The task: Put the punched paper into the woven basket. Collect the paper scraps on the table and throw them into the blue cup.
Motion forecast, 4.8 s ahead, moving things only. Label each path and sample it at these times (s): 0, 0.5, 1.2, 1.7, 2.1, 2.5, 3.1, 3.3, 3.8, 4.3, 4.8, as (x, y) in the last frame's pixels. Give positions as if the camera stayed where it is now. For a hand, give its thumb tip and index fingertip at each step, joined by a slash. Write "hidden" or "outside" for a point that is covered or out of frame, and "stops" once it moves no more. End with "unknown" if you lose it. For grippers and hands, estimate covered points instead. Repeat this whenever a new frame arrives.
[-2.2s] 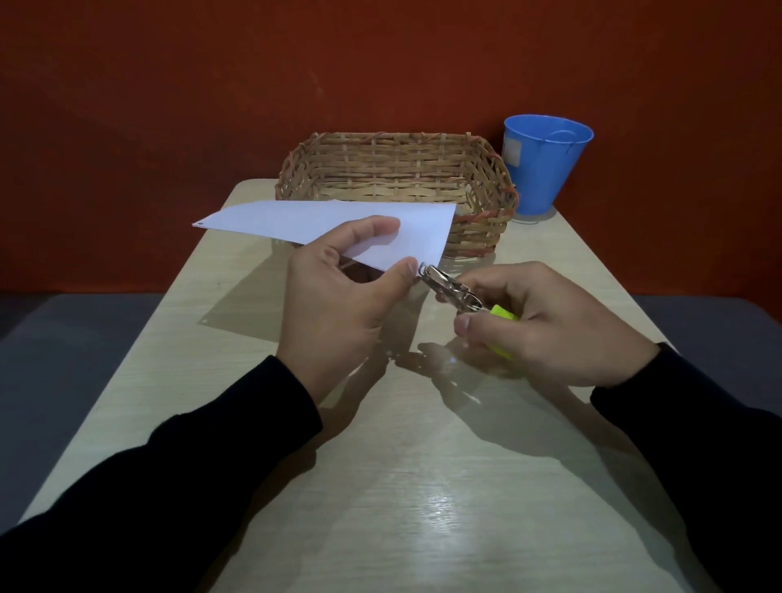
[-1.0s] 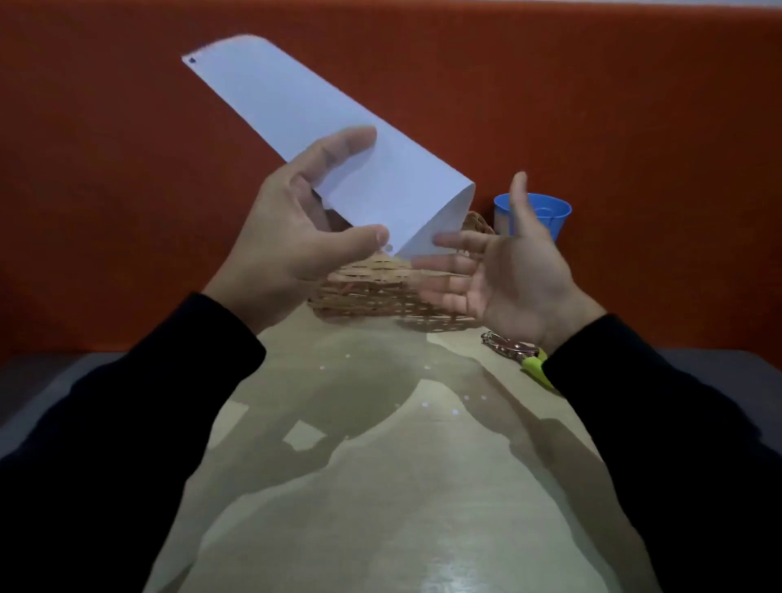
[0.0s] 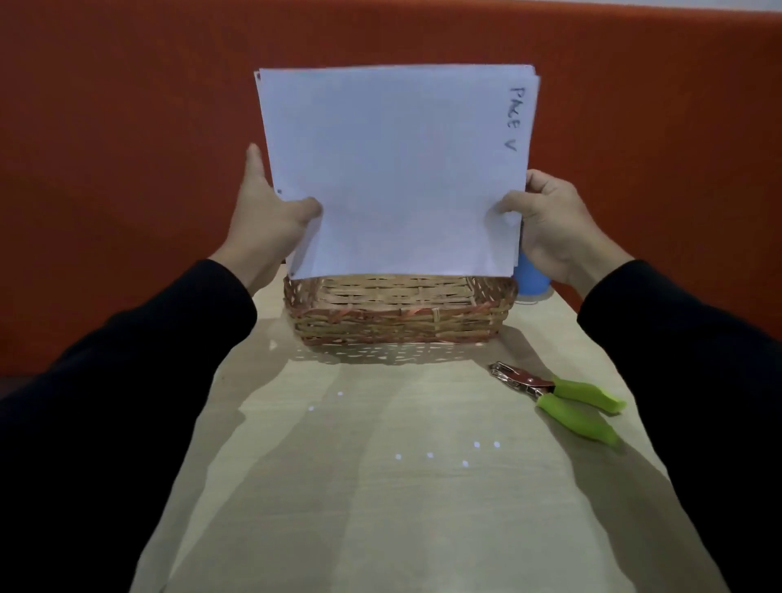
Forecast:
stack of white paper sheets: (401, 174) (398, 230) (401, 234) (390, 267) (385, 267) (388, 263) stops
small round paper scrap: (496, 444) (496, 444) (496, 444) (496, 444) (496, 444) (496, 444) hidden hidden hidden hidden (509, 405)
left hand: (318, 209)/(270, 153) (311, 225)/(309, 211) (305, 230)/(309, 218) (315, 246)/(309, 250) (311, 265)/(297, 276) (300, 271)/(305, 286) (464, 484)/(468, 450) (469, 490)/(469, 451) (469, 491)/(473, 464) (464, 470)/(472, 426) (441, 439)/(472, 410)
right hand: (496, 216)/(490, 191) (479, 220)/(473, 202) (483, 226)/(480, 202) (479, 233)/(482, 201) (467, 232)/(470, 207) (466, 248)/(468, 251) (505, 467)/(489, 443) (503, 476)/(489, 454) (502, 474)/(489, 443) (527, 448)/(510, 416) (529, 438)/(509, 412)

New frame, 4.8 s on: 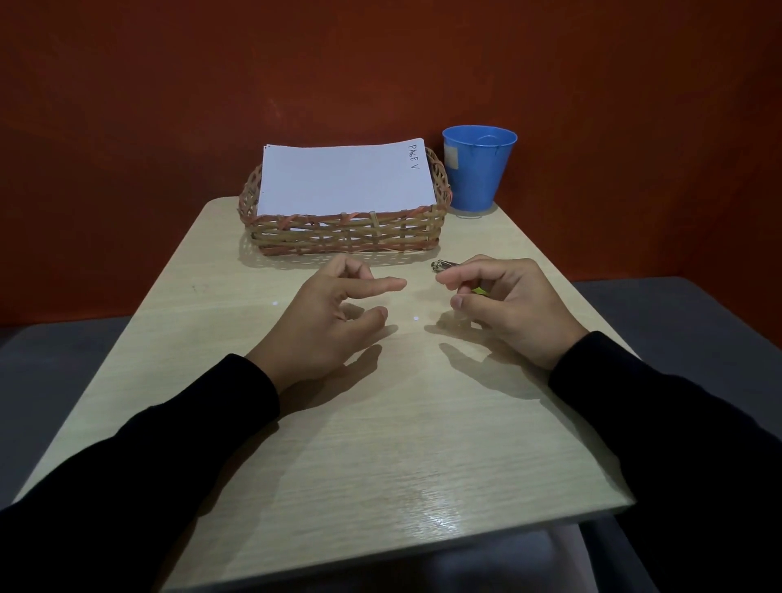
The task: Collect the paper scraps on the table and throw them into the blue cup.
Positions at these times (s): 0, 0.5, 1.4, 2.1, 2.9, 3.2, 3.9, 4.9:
small round paper scrap: (440, 280) (456, 218) hidden hidden hidden hidden hidden hidden
small round paper scrap: (415, 318) (415, 318) hidden hidden hidden hidden hidden (481, 132)
left hand: (381, 305)/(404, 278) (413, 235)/(434, 203) (457, 113)/(467, 122) (454, 98)/(456, 103) (357, 344)/(368, 320) (366, 352)/(381, 317) (359, 332)/(380, 297) (436, 123)/(458, 124)
right hand: (452, 298)/(436, 280) (463, 242)/(456, 222) (500, 112)/(486, 123) (492, 111)/(491, 109) (425, 336)/(411, 310) (420, 343)/(411, 317) (444, 271)/(423, 269) (491, 131)/(478, 129)

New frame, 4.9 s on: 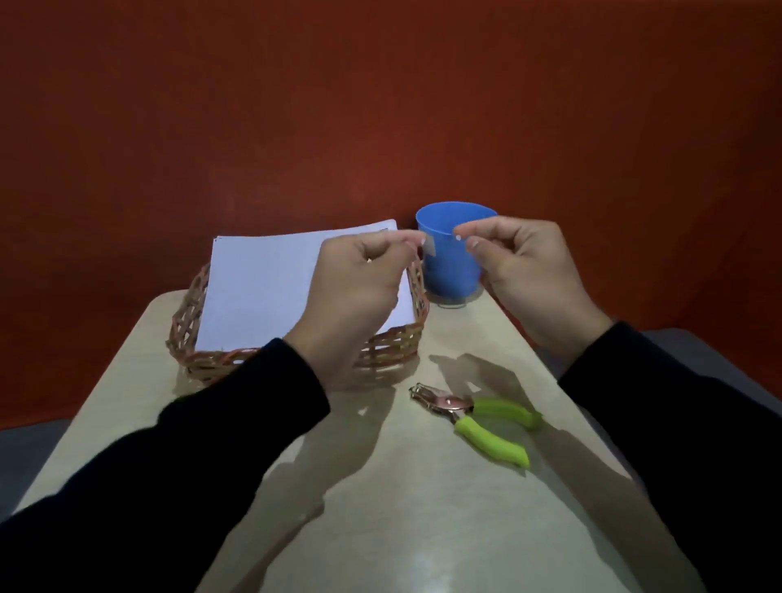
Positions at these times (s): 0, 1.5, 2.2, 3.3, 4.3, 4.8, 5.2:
small round paper scrap: (336, 508) (336, 508) (237, 454) hidden hidden hidden hidden
left hand: (402, 244)/(428, 247) (163, 471)/(184, 444) (208, 474)/(244, 437) (252, 387)/(298, 363) (436, 213)/(435, 212) (366, 203)/(389, 214) (129, 388)/(149, 377)
right hand: (470, 238)/(454, 239) (311, 481)/(296, 475) (292, 522)/(287, 456) (347, 371)/(333, 379) (471, 211)/(456, 216) (393, 196)/(382, 198) (190, 537)/(191, 476)

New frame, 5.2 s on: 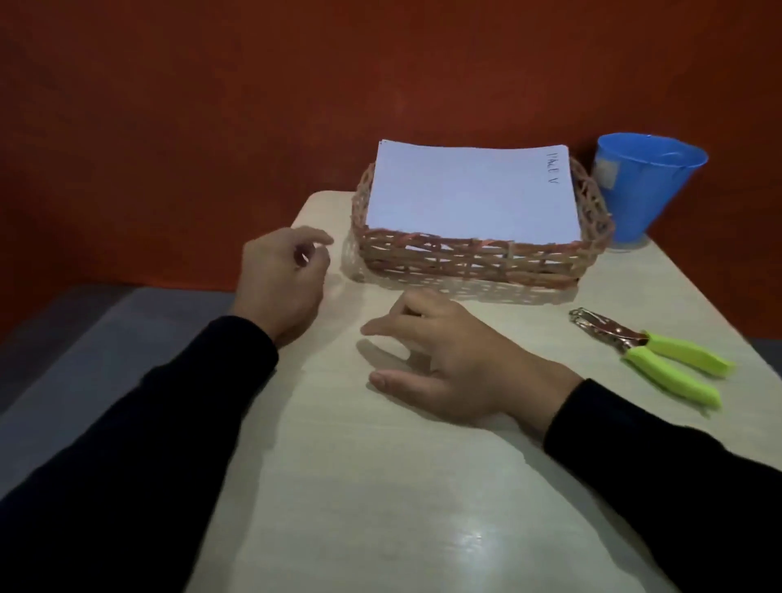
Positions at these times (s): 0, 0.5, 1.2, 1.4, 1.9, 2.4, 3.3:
small round paper scrap: hidden hidden (446, 256) (506, 194) (645, 129) hidden hidden
left hand: (319, 247)/(331, 243) (323, 271)/(336, 267) (353, 202)/(376, 190) (466, 231)/(484, 227) (565, 210)/(552, 215) (621, 151)/(615, 156) (589, 189)/(557, 190)
right hand: (373, 372)/(367, 329) (368, 375)/(370, 332) (463, 279)/(441, 263) (528, 208)/(505, 201) (680, 111)/(653, 126) (692, 109)/(683, 131) (613, 172)/(605, 185)

